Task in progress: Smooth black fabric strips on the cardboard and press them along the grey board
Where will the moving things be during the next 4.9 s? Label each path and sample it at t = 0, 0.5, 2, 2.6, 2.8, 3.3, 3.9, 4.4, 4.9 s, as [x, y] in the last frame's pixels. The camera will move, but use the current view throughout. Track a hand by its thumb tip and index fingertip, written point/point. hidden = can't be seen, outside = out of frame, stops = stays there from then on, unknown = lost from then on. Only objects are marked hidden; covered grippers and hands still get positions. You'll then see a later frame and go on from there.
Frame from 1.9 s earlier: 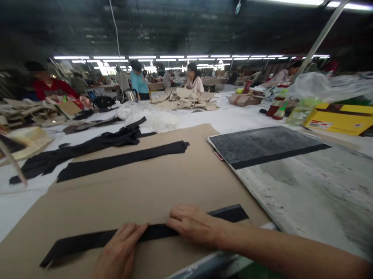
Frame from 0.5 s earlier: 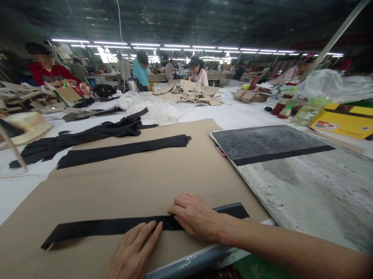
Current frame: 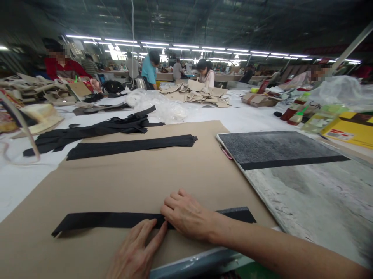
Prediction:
black fabric strip: [156, 220] [154, 219] [153, 219] [154, 218] [154, 217] [155, 216] [154, 215] [155, 216] [168, 216]
left hand: [144, 243]/[165, 223] [144, 243]/[166, 224] [147, 241]/[162, 223] [139, 223]/[150, 210] [139, 224]/[152, 211] [137, 224]/[155, 209] [132, 228]/[160, 208] [138, 224]/[167, 209] [151, 216]/[172, 206]
right hand: [167, 218]/[169, 217] [166, 207]/[167, 208] [163, 216]/[167, 213] [175, 216]/[170, 212] [179, 213]/[173, 215] [186, 211]/[176, 212] [185, 214]/[179, 210] [192, 215]/[186, 211] [198, 212]/[194, 209]

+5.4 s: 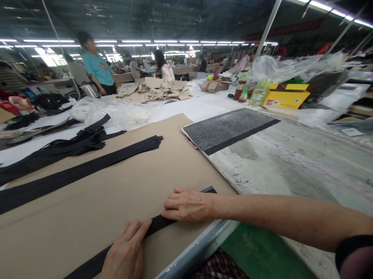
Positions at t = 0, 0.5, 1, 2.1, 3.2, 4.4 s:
black fabric strip: [149, 227] [149, 226] [152, 224] [175, 214] [163, 222] [170, 219]
left hand: [135, 238]/[153, 220] [139, 238]/[161, 212] [145, 231]/[165, 211] [167, 223]/[187, 204] [177, 221]/[194, 202] [195, 215]/[207, 198]
right hand: [170, 217]/[170, 216] [176, 215]/[176, 214] [185, 211]/[183, 211] [207, 203]/[202, 201] [216, 196]/[213, 196] [232, 192]/[218, 187]

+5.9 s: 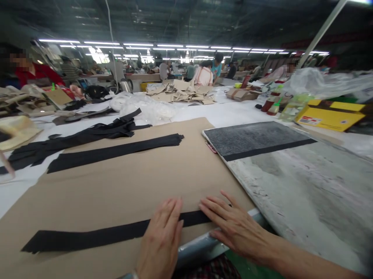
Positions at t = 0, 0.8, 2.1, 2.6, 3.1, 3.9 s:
black fabric strip: [135, 230] [162, 223] [117, 145] [132, 145] [138, 149] [138, 149]
left hand: [179, 225]/[184, 204] [117, 248]/[117, 222] [67, 145]/[70, 152] unknown
right hand: [216, 225]/[200, 207] [198, 237]/[186, 215] [154, 146]/[156, 137] [177, 142]/[174, 138] [233, 159]/[228, 154] [236, 155]/[235, 157]

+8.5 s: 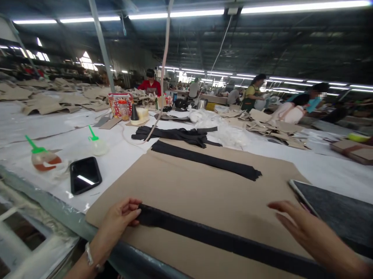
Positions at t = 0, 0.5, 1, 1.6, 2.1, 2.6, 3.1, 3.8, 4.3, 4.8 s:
left hand: [143, 208]/[141, 203] [137, 211]/[136, 201] [136, 228]/[145, 214] [138, 231]/[143, 213] [137, 229]/[142, 212] [133, 227]/[140, 211] [134, 225]/[142, 209] [141, 221]/[155, 206] [143, 222]/[157, 210] [143, 223]/[157, 212]

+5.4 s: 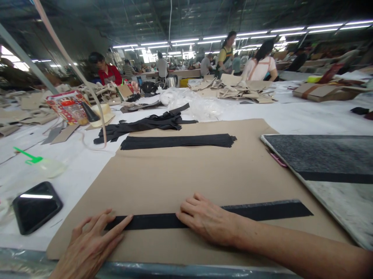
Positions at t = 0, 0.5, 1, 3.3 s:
black fabric strip: [207, 216] [211, 217] [213, 217] [232, 220]
left hand: [118, 233]/[130, 215] [130, 229]/[139, 210] [120, 237]/[126, 216] unknown
right hand: [188, 220]/[185, 222] [199, 221]/[198, 224] [199, 222]/[198, 224] [254, 224]/[250, 223]

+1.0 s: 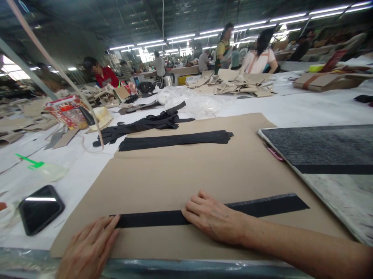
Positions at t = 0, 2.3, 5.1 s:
black fabric strip: [207, 214] [224, 216] [246, 214]
right hand: [192, 219]/[192, 221] [246, 219]/[244, 218] [320, 214]/[304, 212]

